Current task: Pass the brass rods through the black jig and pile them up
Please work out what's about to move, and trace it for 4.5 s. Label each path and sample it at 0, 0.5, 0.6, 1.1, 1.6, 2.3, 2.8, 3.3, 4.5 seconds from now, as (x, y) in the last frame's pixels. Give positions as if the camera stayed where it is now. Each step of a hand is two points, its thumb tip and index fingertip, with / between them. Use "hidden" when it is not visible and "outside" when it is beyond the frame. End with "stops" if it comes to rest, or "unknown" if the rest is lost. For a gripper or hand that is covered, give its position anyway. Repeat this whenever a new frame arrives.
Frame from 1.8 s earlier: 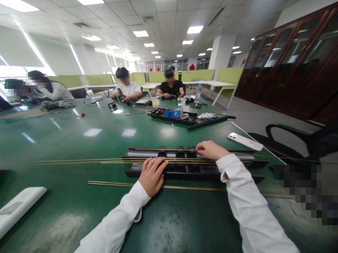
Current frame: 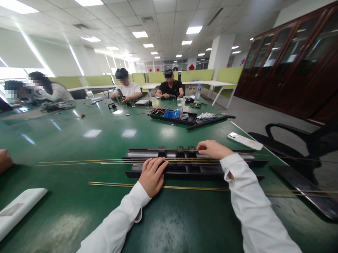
thin brass rod: (212, 150) (213, 151) (215, 150) (220, 151) (225, 151) (230, 152) (231, 152) (233, 152) (235, 153)
right hand: (200, 152)/(198, 152) (202, 151)/(199, 153) (203, 151)/(200, 153) (208, 152)/(204, 153) (211, 152)/(209, 153) (214, 153)/(212, 153) (214, 152)/(213, 153) (205, 153)/(201, 151) (204, 151)/(201, 154)

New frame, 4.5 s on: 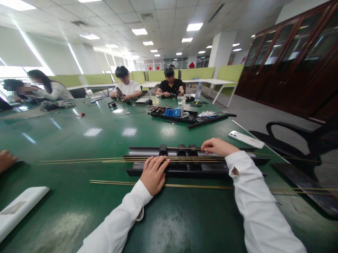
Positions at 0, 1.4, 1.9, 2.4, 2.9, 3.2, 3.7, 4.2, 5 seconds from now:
thin brass rod: (236, 151) (241, 150) (244, 151) (247, 151) (248, 152) (248, 151) (256, 151) (261, 153) (271, 157)
right hand: (204, 150)/(202, 152) (208, 151)/(207, 152) (211, 151)/(210, 153) (202, 151)/(200, 150) (204, 149)/(198, 150) (202, 151)/(199, 150) (208, 150)/(206, 150) (212, 151)/(209, 150) (218, 153)/(217, 152)

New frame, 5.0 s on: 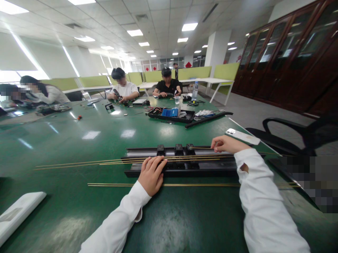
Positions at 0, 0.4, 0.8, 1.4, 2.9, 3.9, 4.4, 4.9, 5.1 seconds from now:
thin brass rod: (265, 153) (269, 151) (263, 143) (248, 145) (208, 200) (176, 191) stops
right hand: (214, 150)/(212, 149) (217, 148)/(216, 148) (209, 144)/(204, 145) (165, 164)/(162, 167) (153, 199)/(154, 179) (212, 150)/(208, 149) (199, 148)/(197, 149) (196, 153)/(193, 156) (195, 153)/(193, 156)

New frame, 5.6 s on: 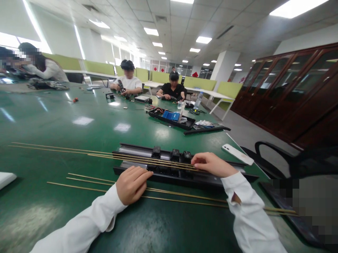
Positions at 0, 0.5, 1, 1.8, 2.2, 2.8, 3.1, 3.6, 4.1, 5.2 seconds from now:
thin brass rod: (116, 154) (117, 154) (119, 153) (123, 155) (124, 156) (127, 156) (129, 156) (129, 156) (131, 155) (136, 157)
left hand: (145, 180)/(154, 174) (148, 178)/(158, 166) (150, 179)/(160, 166) (148, 179)/(158, 167) stops
right hand: (194, 166)/(192, 166) (196, 166)/(194, 166) (199, 166)/(197, 167) (204, 168)/(203, 168) (208, 169)/(207, 169) (212, 169)/(212, 169) (208, 166)/(207, 166) (195, 164)/(192, 164) (194, 165)/(191, 164) (201, 167)/(201, 168)

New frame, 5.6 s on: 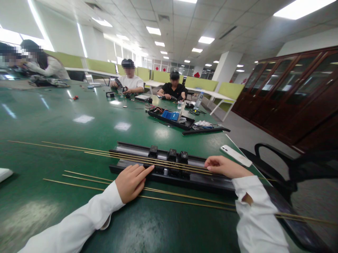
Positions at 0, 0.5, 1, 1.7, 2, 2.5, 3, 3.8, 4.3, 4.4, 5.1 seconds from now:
thin brass rod: (137, 156) (140, 157) (146, 158) (152, 159) (154, 159) (159, 160) (161, 159) (169, 161) (178, 163) (179, 163) (183, 164)
right hand: (206, 168)/(206, 168) (208, 167)/(209, 168) (193, 165)/(194, 166) (201, 168)/(201, 168) (204, 169)/(204, 168) (207, 170)/(208, 169) (194, 165)/(193, 166) (197, 165)/(198, 166) (204, 165)/(205, 167) (205, 165)/(206, 166) (194, 163)/(195, 165)

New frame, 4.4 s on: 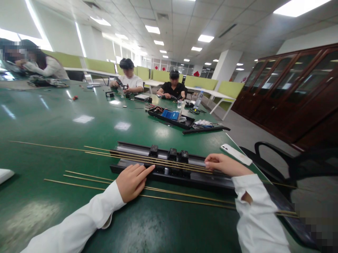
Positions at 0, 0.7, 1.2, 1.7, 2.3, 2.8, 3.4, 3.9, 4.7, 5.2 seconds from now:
thin brass rod: (178, 162) (183, 163) (190, 164) (197, 166) (200, 165) (209, 167) (215, 168) (217, 168) (223, 170) (231, 172)
right hand: (205, 164)/(206, 165) (194, 162)/(195, 164) (198, 162)/(201, 165) (202, 159)/(203, 161) (192, 160)/(193, 163) (196, 160)/(199, 163) (201, 160)/(204, 163) (193, 161)/(194, 163) (197, 162)/(199, 166) (202, 162)/(204, 165)

